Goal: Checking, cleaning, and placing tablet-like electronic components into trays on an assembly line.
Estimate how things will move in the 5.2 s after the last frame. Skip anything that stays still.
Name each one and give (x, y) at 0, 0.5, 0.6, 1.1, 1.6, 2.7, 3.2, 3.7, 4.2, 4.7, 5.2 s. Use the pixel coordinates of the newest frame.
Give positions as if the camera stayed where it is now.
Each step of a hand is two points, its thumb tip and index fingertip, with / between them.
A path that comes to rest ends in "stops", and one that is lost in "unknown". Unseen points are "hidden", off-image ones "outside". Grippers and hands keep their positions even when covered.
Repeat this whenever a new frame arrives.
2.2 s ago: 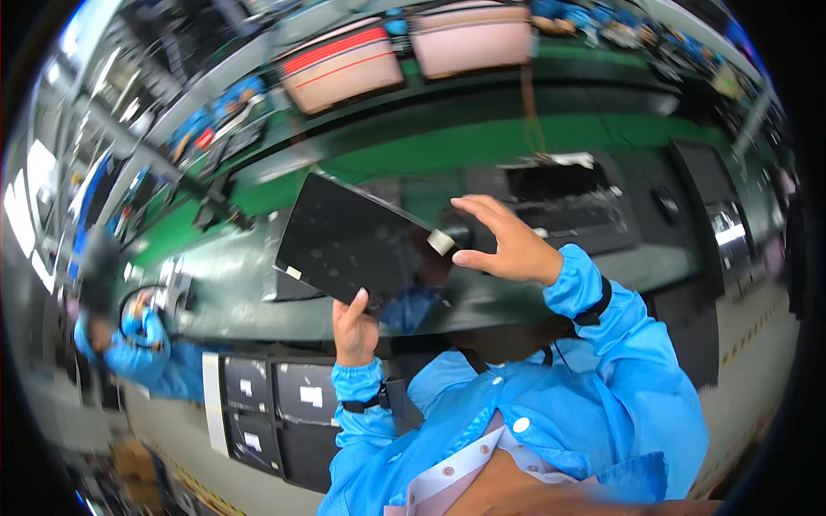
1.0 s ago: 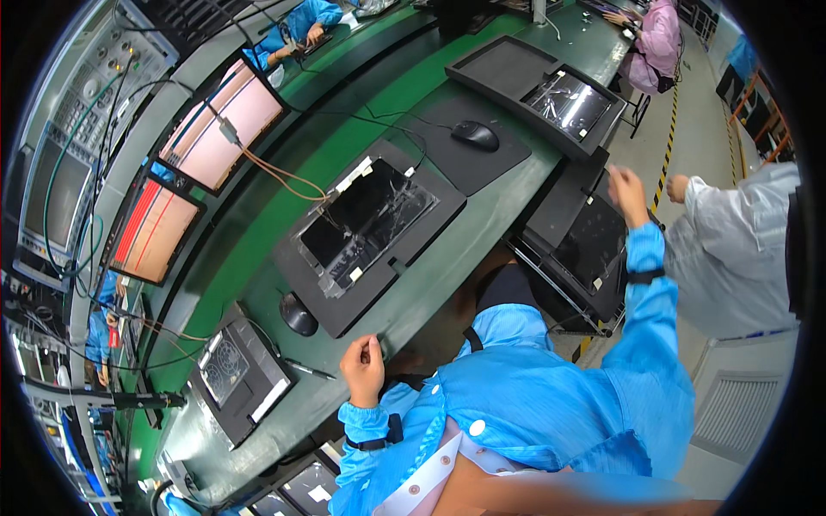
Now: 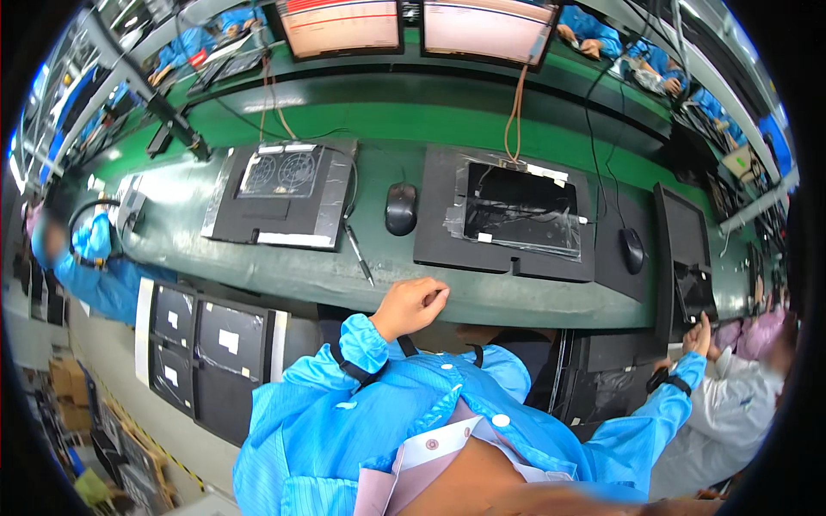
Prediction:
black tablet in film: (694, 294) (694, 289) (614, 278) (292, 291) (256, 301) (236, 255) (241, 255) (245, 255) (266, 224) (283, 193) (265, 191)
black cable with USB plug: (351, 193) (351, 193) (351, 193) (351, 193) (351, 193) (284, 244) (294, 245) (307, 256) (342, 183) stops
left hand: (443, 294)/(442, 291) (449, 292)/(454, 281) (433, 273)/(466, 259) (278, 319)/(287, 298) (246, 327)/(253, 309) (228, 273)/(230, 271) (238, 275)/(244, 262) (247, 268)/(250, 258) (269, 239)/(272, 233) (293, 214)/(311, 206) (292, 212)/(311, 204)
right hand: (704, 309)/(701, 330) (699, 317)/(696, 313) (639, 296)/(638, 284) (403, 210)/(414, 183) (392, 215)/(409, 190) (302, 258)/(299, 242) (302, 260)/(302, 248) (312, 266)/(311, 256) (306, 189)/(309, 191) (323, 157)/(326, 161) (325, 227)/(312, 207)

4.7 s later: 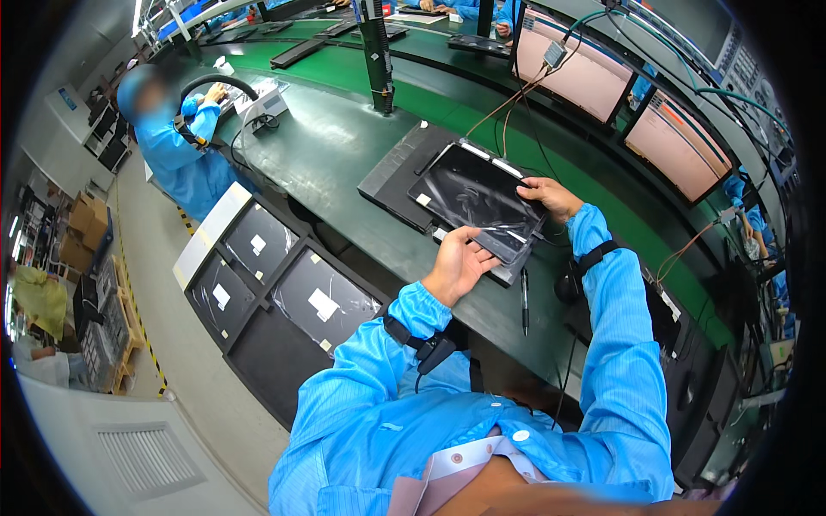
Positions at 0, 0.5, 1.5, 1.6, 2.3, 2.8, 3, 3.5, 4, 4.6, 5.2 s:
black foam tray: (707, 419) (707, 419) (707, 419) (707, 419) (707, 419) (706, 419) (725, 416) hidden hidden hidden hidden
left hand: (476, 227)/(492, 229) (474, 224)/(490, 225) (433, 213)/(427, 170) (431, 214)/(425, 170) (519, 312)/(513, 313) (513, 310)/(509, 311) (512, 311)/(507, 312) (514, 308)/(510, 309) (509, 308)/(506, 309) stops
right hand: (517, 188)/(513, 191) (500, 257)/(500, 232) (487, 244)/(485, 232) (485, 248)/(485, 234) (640, 400)/(641, 397) (668, 454)/(675, 455) (690, 460)/(694, 464) unknown

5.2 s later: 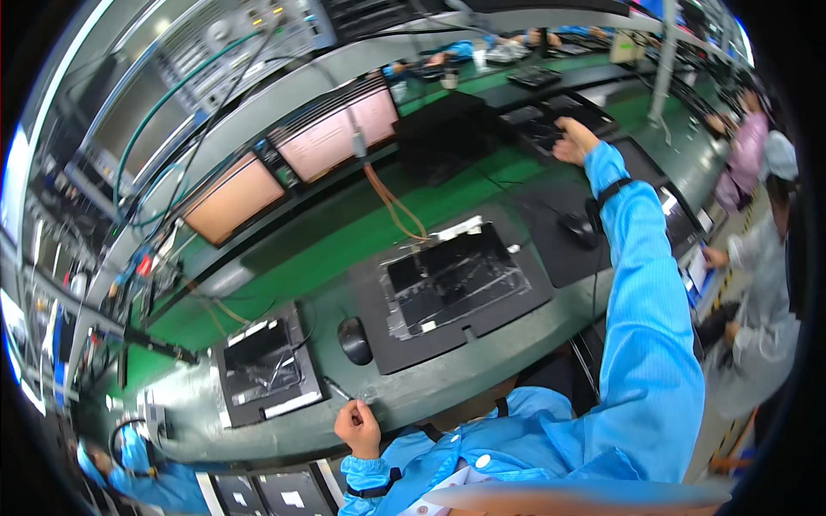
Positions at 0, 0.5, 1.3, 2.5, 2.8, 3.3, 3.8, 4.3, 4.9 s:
black tablet in film: (454, 277) (454, 277) (454, 277) (454, 277) (454, 277) (449, 283) (420, 366) (313, 488) (293, 471)
black foam tray: (555, 123) (547, 125) (589, 132) (631, 187) stops
black pen: (338, 390) (338, 390) (338, 390) (338, 390) (338, 390) (338, 390) (338, 390) (338, 390) (369, 463)
left hand: (357, 402)/(357, 405) (363, 407)/(365, 412) (352, 410)/(353, 416) (356, 405)/(357, 410) (443, 363)/(431, 343) (481, 322)/(456, 284) (409, 391)/(402, 366) (322, 489)/(322, 477) (329, 468)/(325, 454)
right hand: (553, 121)/(558, 134) (544, 139)/(549, 154) (641, 125)/(627, 129) (688, 205)/(703, 202) (523, 258)/(516, 242) (519, 250)/(516, 242) (509, 298)/(497, 284) (369, 387)/(385, 379) (349, 463)/(345, 455)

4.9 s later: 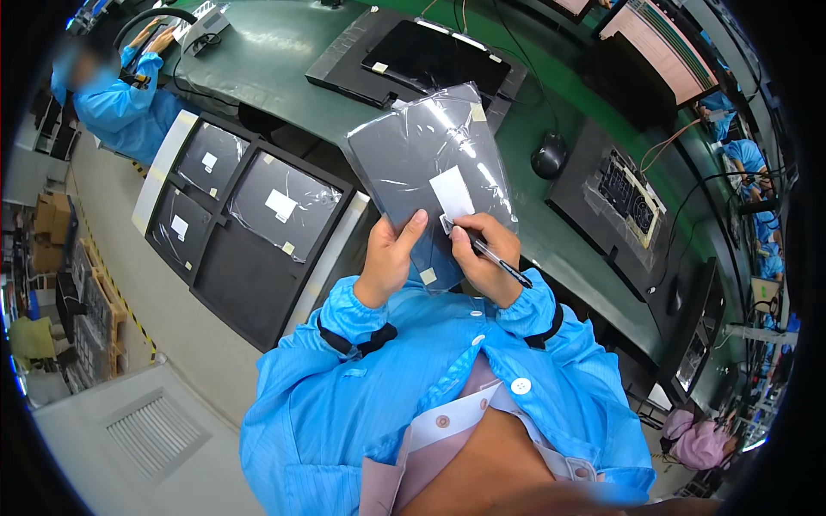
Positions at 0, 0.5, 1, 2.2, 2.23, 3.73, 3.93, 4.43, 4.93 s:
black tablet in film: (436, 184) (364, 202) (242, 284) (183, 242) (183, 237) (199, 246) stops
black tablet in film: hidden hidden hidden hidden hidden (713, 297) (731, 312) (610, 274) (509, 190)
black foam tray: (268, 243) (268, 243) (268, 243) (209, 206) (208, 202) (218, 210) stops
black pen: (490, 255) (510, 237) (509, 241) (506, 202) (503, 191) (487, 179) stops
left hand: (418, 215)/(425, 197) (338, 213)/(338, 191) (222, 295)/(216, 294) (249, 213)/(228, 209) (255, 203)/(233, 197) (468, 186)/(476, 172) (512, 195)/(528, 177) (581, 266)/(592, 252) (485, 206)/(505, 186)
right hand: (453, 232)/(458, 222) (479, 220)/(470, 215) (481, 232)/(473, 233) (509, 212)/(514, 202) (513, 206)/(520, 197) (708, 311)/(705, 311) (720, 329)/(720, 328) (649, 274)/(653, 263) (663, 284)/(678, 280)

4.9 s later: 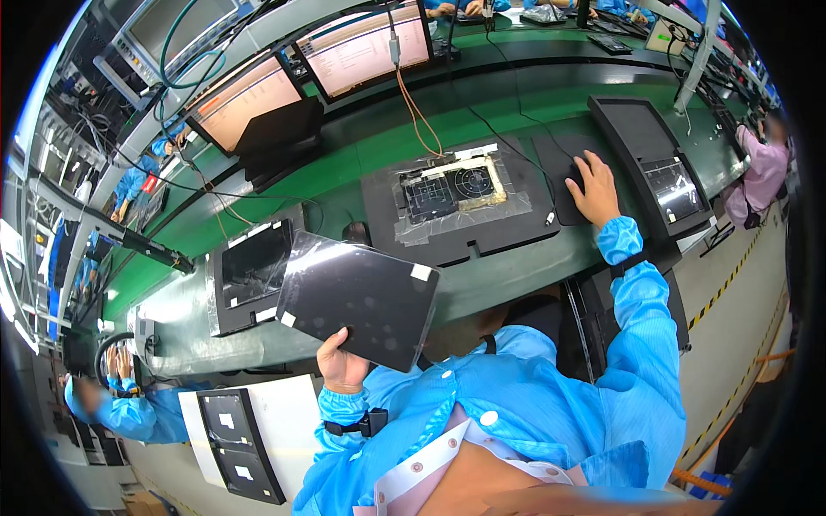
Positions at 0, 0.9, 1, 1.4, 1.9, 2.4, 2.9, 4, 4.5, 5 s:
black tablet in film: (357, 299) (346, 323) (374, 345) (390, 362) (390, 361) (394, 359) (397, 356) (465, 194) (469, 200) (463, 196)
black cable with USB plug: (551, 217) (432, 282) (422, 299) (404, 323) (407, 329) (410, 327) (414, 324) (528, 175) stops
left hand: (342, 333)/(346, 305) (325, 343)/(327, 315) (345, 372)/(345, 350) (363, 383)/(360, 370) (366, 382)/(364, 371) (371, 379)/(370, 367) (375, 376)/(374, 364) (438, 273)/(407, 236) (451, 281)/(415, 241) (442, 260)/(413, 225)
right hand: (575, 181)/(582, 161) (448, 283)/(440, 270) (440, 299)/(432, 288) (428, 322)/(417, 316) (430, 327)/(417, 321) (440, 320)/(419, 320) (440, 316)/(420, 318) (527, 183)/(515, 184) (535, 221)/(530, 196) (527, 222)/(521, 201)

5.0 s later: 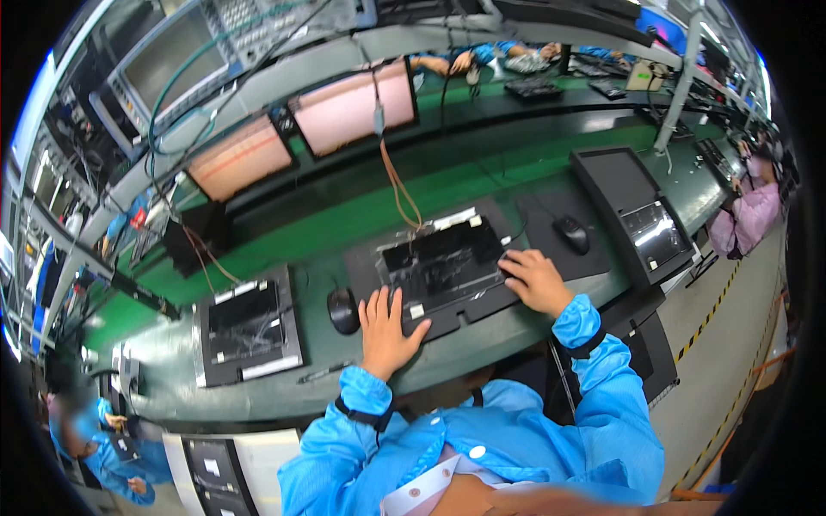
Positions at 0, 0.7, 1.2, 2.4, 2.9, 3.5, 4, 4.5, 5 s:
black tablet in film: (245, 322) (245, 322) (245, 322) (245, 322) (245, 322) (232, 331) (588, 358) (624, 325) (618, 351)
black foam tray: hidden (554, 7) (494, 177) (292, 484) (269, 484) (269, 484) hidden hidden hidden
left hand: (425, 324)/(397, 290) (423, 317)/(400, 290) (313, 442)/(286, 378) outside (288, 359)/(259, 340) (242, 360)/(251, 346) (408, 373)/(415, 349) (395, 373)/(399, 370) (388, 390)/(388, 378)
right hand: (509, 284)/(504, 263) (592, 20)/outside (532, 310)/(525, 308) (315, 478)/(302, 471) (300, 305)/(298, 297) (274, 353)/(269, 307) (612, 363)/(593, 364) (637, 328)/(629, 324) (647, 252)/(656, 246)

